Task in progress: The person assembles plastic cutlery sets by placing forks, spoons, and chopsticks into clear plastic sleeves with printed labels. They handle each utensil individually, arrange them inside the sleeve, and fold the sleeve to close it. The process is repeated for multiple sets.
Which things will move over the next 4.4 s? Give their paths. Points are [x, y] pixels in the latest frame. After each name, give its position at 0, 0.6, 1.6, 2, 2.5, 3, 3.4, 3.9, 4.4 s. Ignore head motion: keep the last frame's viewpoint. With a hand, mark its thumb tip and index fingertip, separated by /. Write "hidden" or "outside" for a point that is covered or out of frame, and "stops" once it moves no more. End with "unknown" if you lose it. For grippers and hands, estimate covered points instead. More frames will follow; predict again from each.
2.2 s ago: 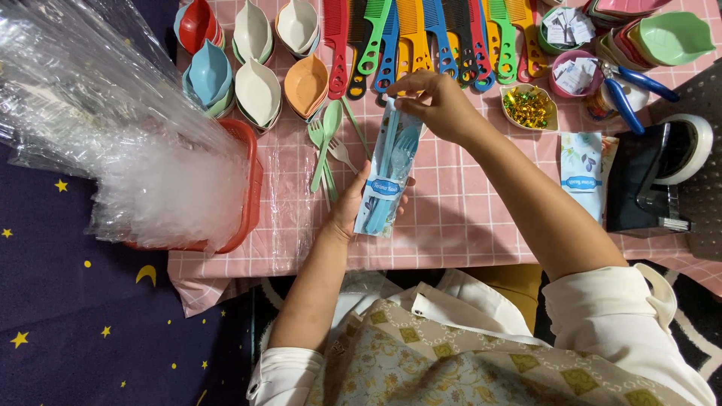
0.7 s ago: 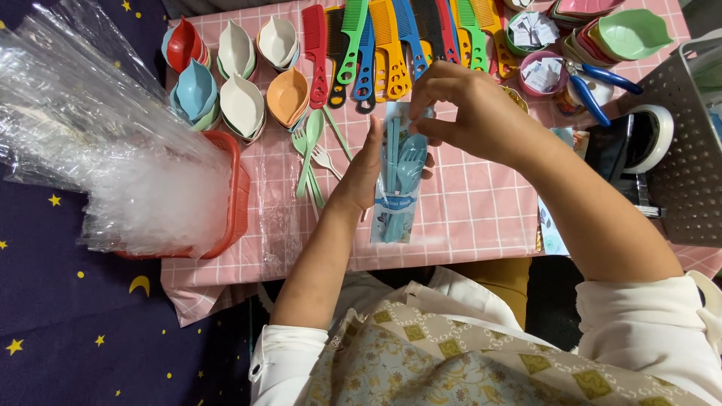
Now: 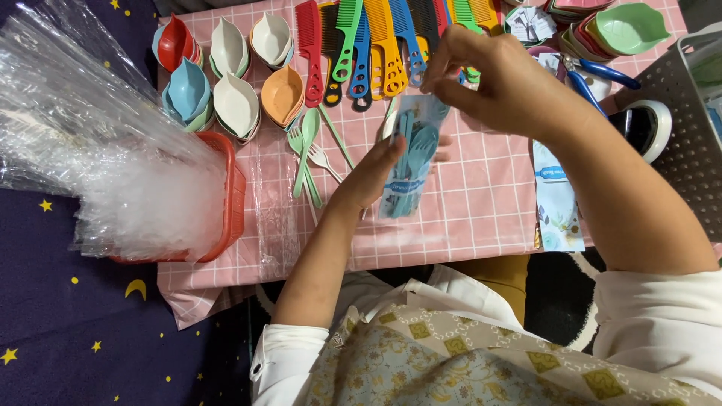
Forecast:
clear sleeve with blue cutlery and printed label: [413, 156] [436, 135] [417, 102] [396, 112] [396, 137] [410, 146] [419, 148] [424, 153] [427, 154]
left hand: [402, 140]/[438, 124] [418, 211]/[426, 181] [405, 191]/[403, 156] [402, 172]/[402, 143] [375, 143]/[372, 118] [394, 146]/[396, 132] [403, 143]/[407, 131] [416, 149]/[413, 133] [419, 144]/[415, 130]
right hand: [438, 83]/[434, 78] [462, 28]/[456, 33] [410, 176]/[426, 140] [423, 174]/[424, 147] [420, 197]/[414, 192] [461, 63]/[456, 26] [427, 94]/[432, 81] [420, 106]/[425, 89] [419, 106]/[427, 86]

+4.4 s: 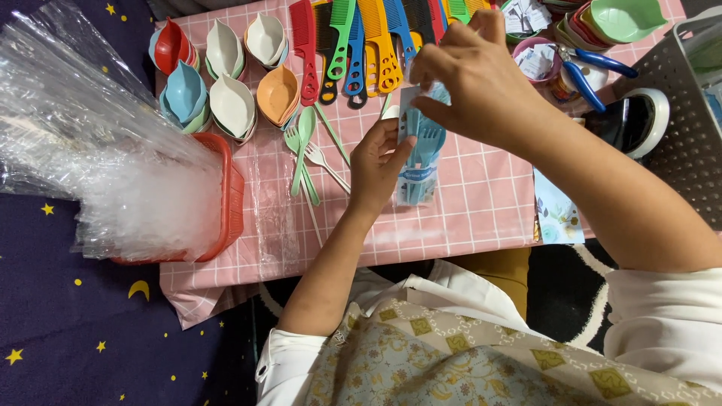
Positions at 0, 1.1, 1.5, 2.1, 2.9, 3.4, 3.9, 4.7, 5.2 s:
clear sleeve with blue cutlery and printed label: [421, 149] [398, 132] [398, 138] [402, 145] [402, 146] [404, 149] [426, 162] [428, 158] [428, 155]
left hand: [413, 140]/[409, 125] [384, 130]/[377, 123] [383, 121]/[379, 116] [387, 105]/[384, 109] [378, 109]/[383, 112] [385, 114]/[389, 111] [411, 156]/[416, 139] [415, 143]/[407, 127] [410, 131]/[415, 128]
right hand: [411, 101]/[418, 81] [411, 193]/[426, 152] [412, 195]/[410, 171] [412, 199]/[410, 187] [410, 209]/[424, 152] [415, 205]/[424, 154] [424, 191]/[429, 171] [425, 188]/[432, 185] [466, 140]/[472, 111]

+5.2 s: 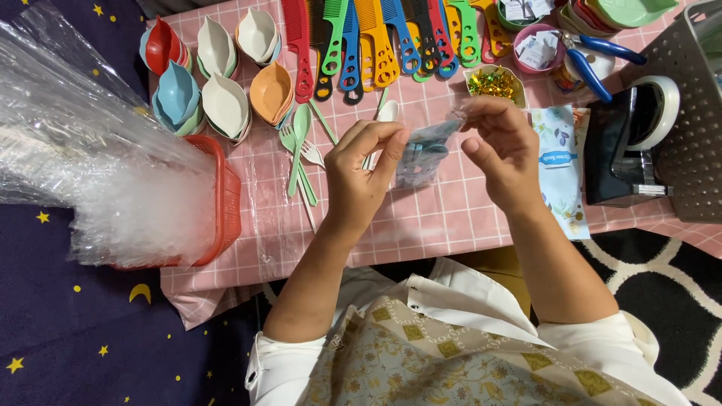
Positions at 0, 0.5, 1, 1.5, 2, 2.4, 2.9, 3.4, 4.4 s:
clear sleeve with blue cutlery and printed label: [422, 156] [424, 155] [423, 156] [424, 155] [435, 117] [421, 132] [413, 112] [423, 116] [434, 110]
left hand: [402, 132]/[407, 129] [403, 137]/[407, 140] [400, 133]/[410, 113] [405, 139]/[409, 128] [411, 141]/[412, 132] [397, 156]/[409, 138] [412, 181]/[410, 153] [414, 187]/[416, 150] [426, 179]/[430, 150]
right hand: [462, 139]/[468, 108] [462, 110]/[485, 104] [452, 133]/[456, 115] [465, 121]/[461, 122] [468, 120]/[468, 117] [440, 181]/[436, 184] [454, 187]/[455, 166] [446, 183]/[446, 180] [670, 179]/[656, 179]

